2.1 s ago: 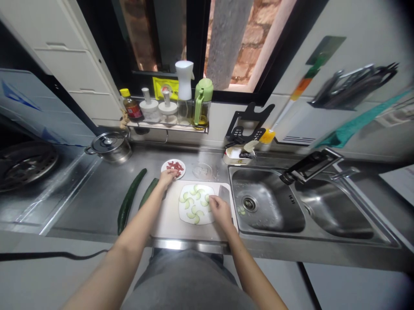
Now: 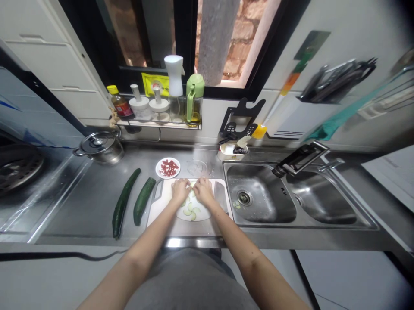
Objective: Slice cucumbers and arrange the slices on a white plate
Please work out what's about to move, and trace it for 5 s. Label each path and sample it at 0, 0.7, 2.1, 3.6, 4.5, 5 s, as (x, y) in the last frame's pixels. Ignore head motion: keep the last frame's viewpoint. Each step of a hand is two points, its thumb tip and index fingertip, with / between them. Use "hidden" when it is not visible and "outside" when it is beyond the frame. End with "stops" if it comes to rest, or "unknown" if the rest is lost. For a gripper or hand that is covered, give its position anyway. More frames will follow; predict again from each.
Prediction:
left hand: (190, 187)/(189, 185) (191, 187)/(190, 186) (184, 184)/(184, 184) (167, 171)/(167, 172) (168, 171)/(168, 169) (164, 175)/(165, 173)
right hand: (194, 188)/(194, 188) (195, 188)/(195, 188) (198, 185)/(198, 185) (214, 201)/(212, 200) (211, 203)/(209, 204) (210, 203)/(208, 205)

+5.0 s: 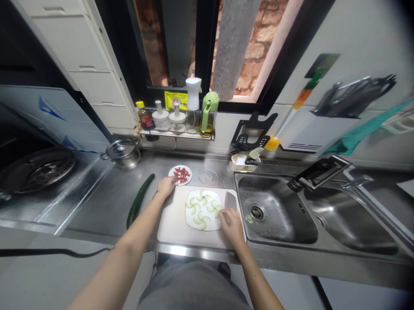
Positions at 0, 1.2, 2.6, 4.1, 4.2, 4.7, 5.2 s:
left hand: (176, 182)/(176, 180) (207, 191)/(206, 187) (209, 216)/(211, 216) (209, 213)/(215, 210) (209, 213)/(215, 211) (209, 213)/(215, 211) (208, 206)/(210, 206)
right hand: (222, 213)/(219, 215) (209, 193)/(208, 193) (217, 208)/(217, 209) (218, 206)/(217, 207) stops

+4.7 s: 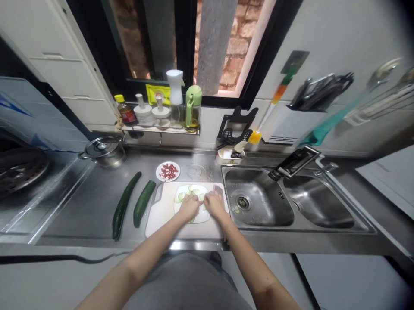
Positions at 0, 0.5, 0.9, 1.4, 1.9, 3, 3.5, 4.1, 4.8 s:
left hand: (198, 205)/(203, 203) (196, 199)/(198, 199) (168, 182)/(170, 180) (165, 179)/(166, 180) (173, 176)/(173, 177) (188, 190)/(189, 191) (188, 200)/(188, 200) (184, 211)/(185, 211) (188, 211)/(187, 211)
right hand: (206, 199)/(206, 200) (208, 197)/(208, 199) (210, 197)/(208, 200) (210, 200)/(208, 203) (208, 201)/(206, 203) (192, 192)/(193, 194) (193, 201)/(193, 203) (192, 211)/(193, 214) (192, 211)/(193, 213)

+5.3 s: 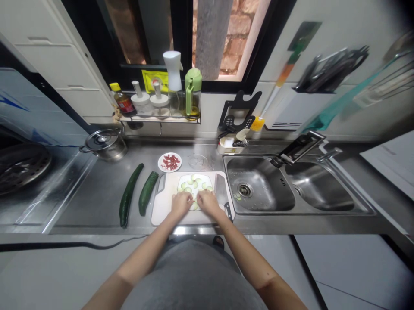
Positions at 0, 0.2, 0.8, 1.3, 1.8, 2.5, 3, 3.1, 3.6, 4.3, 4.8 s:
left hand: (192, 200)/(191, 200) (189, 199)/(190, 199) (192, 200)/(191, 199) (189, 198)/(191, 198) (186, 194)/(188, 193) (169, 169)/(169, 168) (171, 165)/(169, 166) (172, 166)/(169, 166) (174, 166)/(169, 166) (171, 165)/(170, 165) (174, 164)/(173, 162)
right hand: (198, 198)/(198, 198) (198, 198)/(198, 198) (196, 199)/(197, 200) (199, 196)/(200, 198) (210, 194)/(209, 198) (208, 196)/(207, 200) (211, 197)/(209, 200) (211, 197)/(209, 200) (212, 197)/(210, 200) (209, 195)/(208, 199) (204, 192)/(202, 196)

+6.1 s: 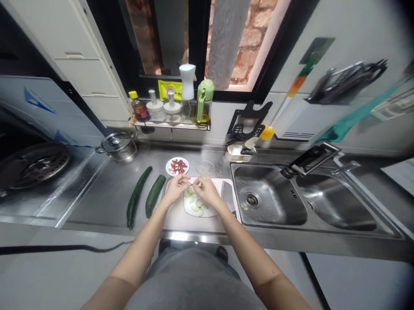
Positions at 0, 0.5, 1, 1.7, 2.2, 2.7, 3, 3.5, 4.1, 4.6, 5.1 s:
left hand: (191, 183)/(190, 179) (185, 187)/(186, 185) (184, 192)/(184, 190) (188, 193)/(187, 190) (188, 193)/(187, 190) (189, 193)/(187, 189) (189, 193)/(187, 190) (189, 193)/(187, 190) (186, 192)/(186, 189) (177, 193)/(177, 191) (184, 206)/(183, 200)
right hand: (195, 185)/(194, 186) (197, 189)/(196, 192) (194, 193)/(194, 195) (193, 193)/(194, 195) (193, 193)/(194, 194) (194, 191)/(195, 193) (194, 192)/(194, 194) (193, 192)/(194, 194) (195, 191)/(196, 193) (221, 189)/(218, 189) (216, 211)/(218, 205)

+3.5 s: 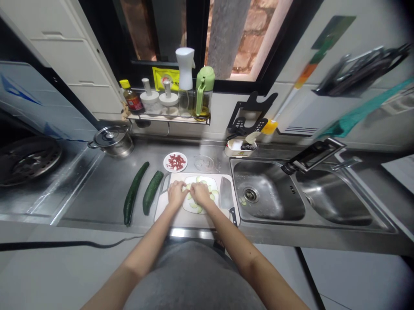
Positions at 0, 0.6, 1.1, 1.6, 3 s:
left hand: (187, 189)/(185, 186) (184, 188)/(184, 185) (175, 190)/(175, 187) (182, 202)/(182, 196) (185, 201)/(181, 193)
right hand: (192, 188)/(193, 190) (194, 187)/(194, 189) (220, 186)/(217, 186) (214, 207)/(217, 201) (218, 203)/(221, 195)

